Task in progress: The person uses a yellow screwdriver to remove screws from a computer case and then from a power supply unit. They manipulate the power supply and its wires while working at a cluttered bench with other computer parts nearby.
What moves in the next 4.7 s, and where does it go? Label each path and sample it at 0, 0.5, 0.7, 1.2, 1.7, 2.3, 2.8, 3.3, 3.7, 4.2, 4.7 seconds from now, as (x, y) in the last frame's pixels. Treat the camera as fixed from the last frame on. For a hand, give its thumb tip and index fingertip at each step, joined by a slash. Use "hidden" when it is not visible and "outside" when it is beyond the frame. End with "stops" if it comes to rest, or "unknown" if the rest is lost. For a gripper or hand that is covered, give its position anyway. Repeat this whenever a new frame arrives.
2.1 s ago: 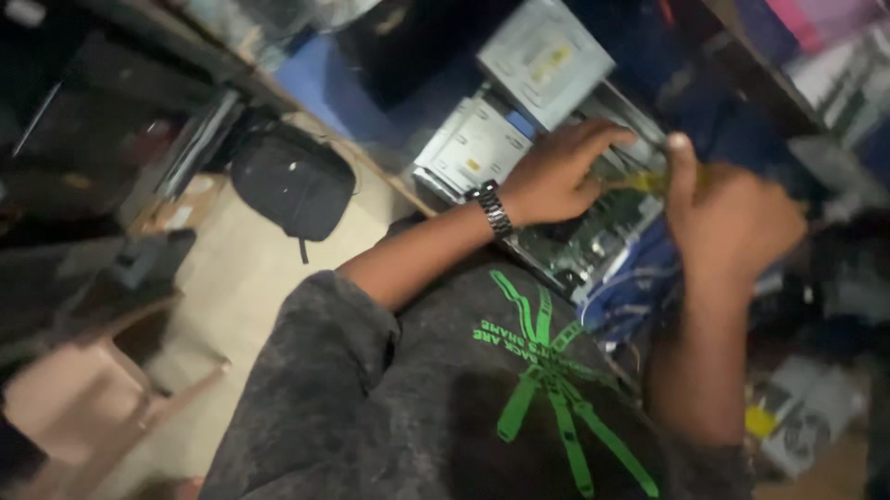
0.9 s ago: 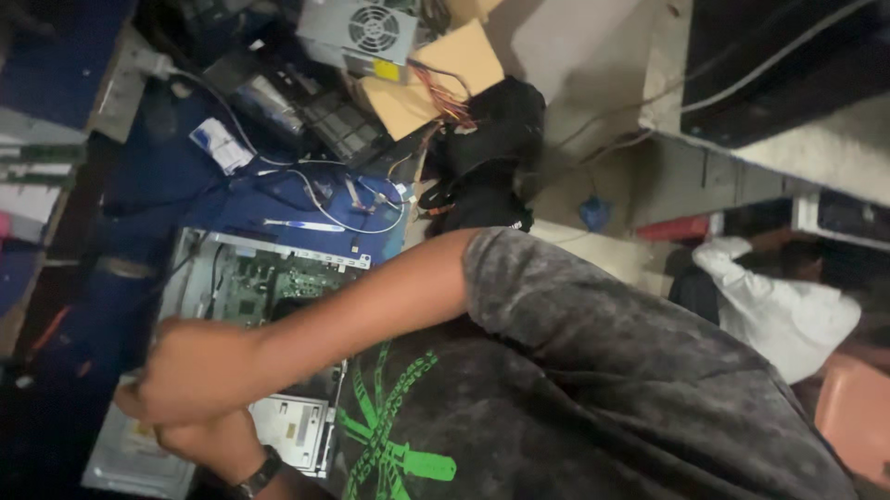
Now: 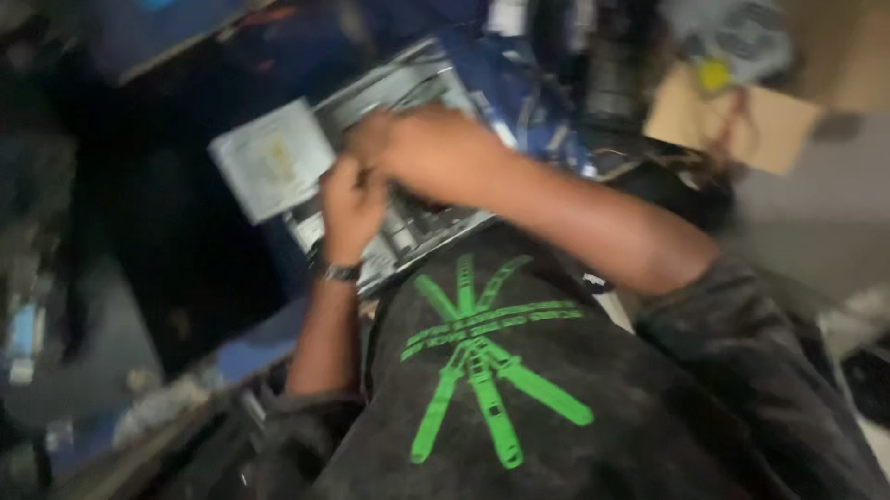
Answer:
yellow screwdriver: hidden hidden (386, 154) (396, 180) (418, 165) (418, 146) (415, 192) (411, 243) stops
left hand: (382, 166)/(377, 152) (399, 163)/(381, 132) (412, 172)/(401, 160) (415, 187)/(401, 168) (428, 180)/(424, 184) (428, 171)/(416, 162) (425, 190)/(411, 179) (420, 250)/(409, 236) (419, 249)/(409, 229) (419, 252)/(412, 238) (418, 250)/(413, 236)
right hand: (382, 169)/(368, 156) (387, 174)/(380, 152) (367, 163)/(408, 139) (373, 196)/(410, 166) (392, 182)/(430, 153) (398, 159)/(431, 131) (415, 198)/(400, 180) (409, 268)/(387, 244) stops

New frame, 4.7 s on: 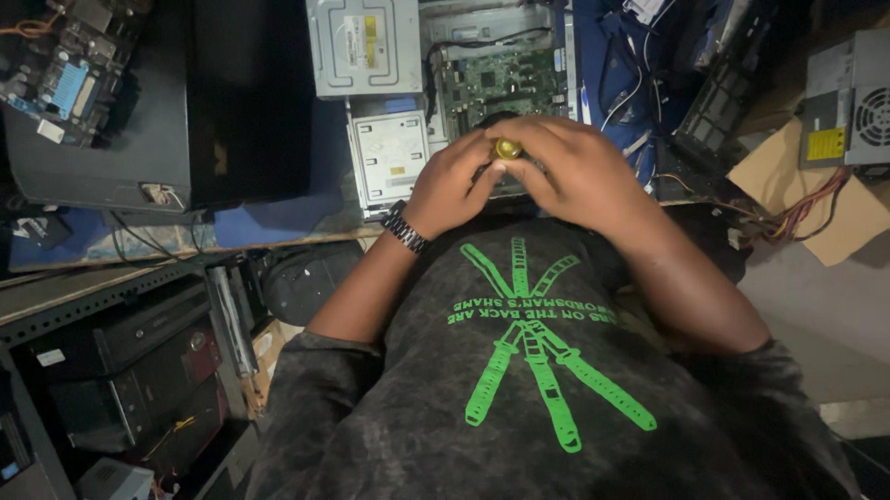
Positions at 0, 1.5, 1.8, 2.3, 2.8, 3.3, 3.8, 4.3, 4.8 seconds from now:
yellow screwdriver: (508, 147) (507, 152) (509, 153) (513, 155) (497, 159) (503, 156) (501, 172) hidden hidden
left hand: (501, 165)/(502, 149) (508, 167)/(519, 124) (519, 170)/(519, 142) (516, 168)/(515, 132) (511, 171)/(520, 127) (505, 175)/(520, 121) (514, 186)/(529, 140) (509, 180)/(523, 136) (509, 183)/(515, 138)
right hand: (502, 166)/(495, 131) (497, 170)/(522, 128) (493, 152)/(528, 144) (490, 159)/(509, 138) (501, 171)/(518, 138) (518, 177)/(531, 144) (502, 183)/(523, 154) (520, 195)/(511, 158) (524, 182)/(531, 167)

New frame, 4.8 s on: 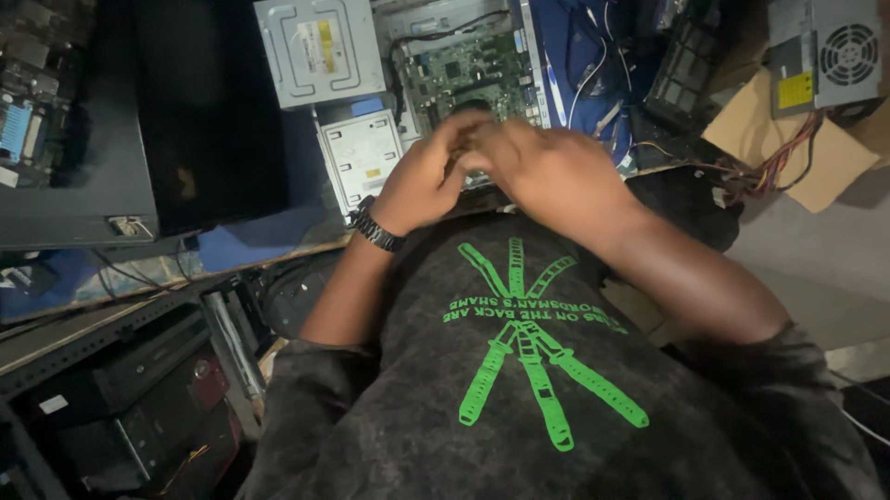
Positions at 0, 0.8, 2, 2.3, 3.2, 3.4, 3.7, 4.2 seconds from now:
left hand: (481, 167)/(482, 121) (492, 165)/(494, 139) (542, 147)/(544, 118) (545, 145)/(548, 118) (544, 144)/(549, 113) (536, 148)/(545, 116) (542, 157)/(548, 114) (529, 153)/(527, 114)
right hand: (494, 164)/(499, 147) (482, 149)/(507, 139) (550, 148)/(548, 100) (561, 145)/(560, 101) (559, 147)/(555, 104) (557, 147)/(554, 102) (554, 150)/(556, 125) (534, 164)/(553, 143)

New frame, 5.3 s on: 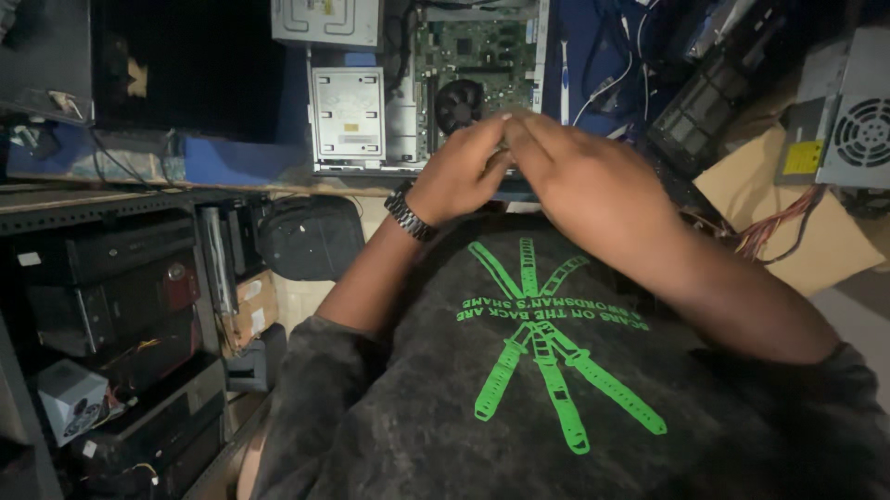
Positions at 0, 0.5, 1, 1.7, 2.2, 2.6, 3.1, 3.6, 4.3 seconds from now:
yellow screwdriver: hidden hidden hidden (533, 171) hidden hidden hidden (513, 149) (515, 104)
left hand: (511, 154)/(526, 107) (510, 151)/(527, 92) (526, 156)/(564, 101) (527, 183)/(547, 150) (528, 179)/(550, 145) (510, 165)/(542, 124) (499, 157)/(513, 142) (503, 159)/(522, 134) (505, 114)/(522, 84)
right hand: (533, 172)/(531, 136) (515, 162)/(533, 127) (543, 164)/(567, 130) (517, 163)/(556, 157) (506, 156)/(554, 155) (529, 172)/(545, 142) (515, 166)/(499, 118) (500, 159)/(507, 122) (503, 110)/(508, 61)

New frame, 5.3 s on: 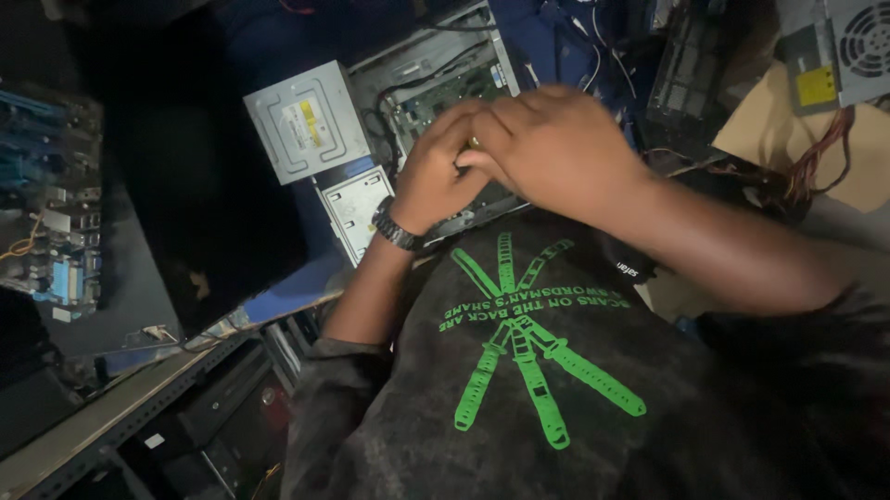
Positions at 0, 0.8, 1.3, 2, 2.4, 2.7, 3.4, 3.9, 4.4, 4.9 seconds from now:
yellow screwdriver: (474, 142) hidden hidden hidden hidden hidden (483, 124) hidden hidden hidden
left hand: (486, 160)/(489, 128) (480, 136)/(488, 102) (489, 140)/(496, 101) (494, 130)/(487, 96) (495, 131)/(494, 97) (493, 129)/(502, 101) (501, 128)/(491, 98) (483, 125)/(469, 118) (482, 124)/(470, 94) (474, 120)/(464, 99)
right hand: (465, 162)/(483, 124) (507, 154)/(500, 111) (475, 140)/(492, 105) (486, 152)/(481, 116) (492, 140)/(498, 113) (520, 136)/(489, 98) (469, 148)/(495, 111) (476, 127)/(491, 96) (472, 136)/(492, 88) (480, 138)/(467, 96)

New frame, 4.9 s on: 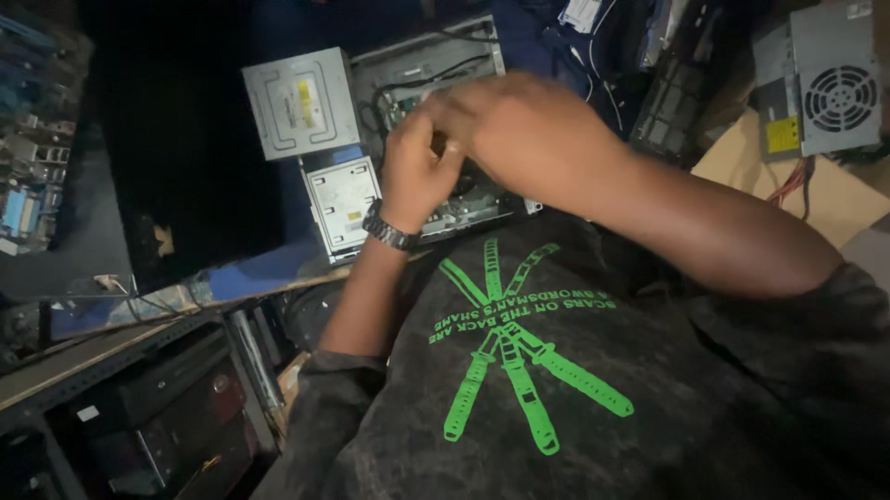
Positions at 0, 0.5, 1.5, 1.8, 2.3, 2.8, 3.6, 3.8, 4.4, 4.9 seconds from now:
yellow screwdriver: hidden hidden (477, 155) (470, 172) (325, 283) (380, 211) (386, 285) (389, 287) (382, 274) (375, 220)
open desktop computer case: (409, 136) (409, 136) (409, 136) (409, 136) (409, 136) (409, 136) (409, 136) (409, 136) (414, 136) (401, 91)
left hand: (459, 135)/(451, 114) (470, 136)/(470, 99) (477, 161)/(483, 138) (478, 176)/(478, 151) (388, 265)/(366, 231) (396, 210)/(390, 190) (422, 257)/(402, 238) (417, 258)/(403, 236) (402, 253)/(407, 240) (395, 194)/(402, 187)
right hand: (457, 149)/(449, 107) (462, 150)/(469, 117) unknown

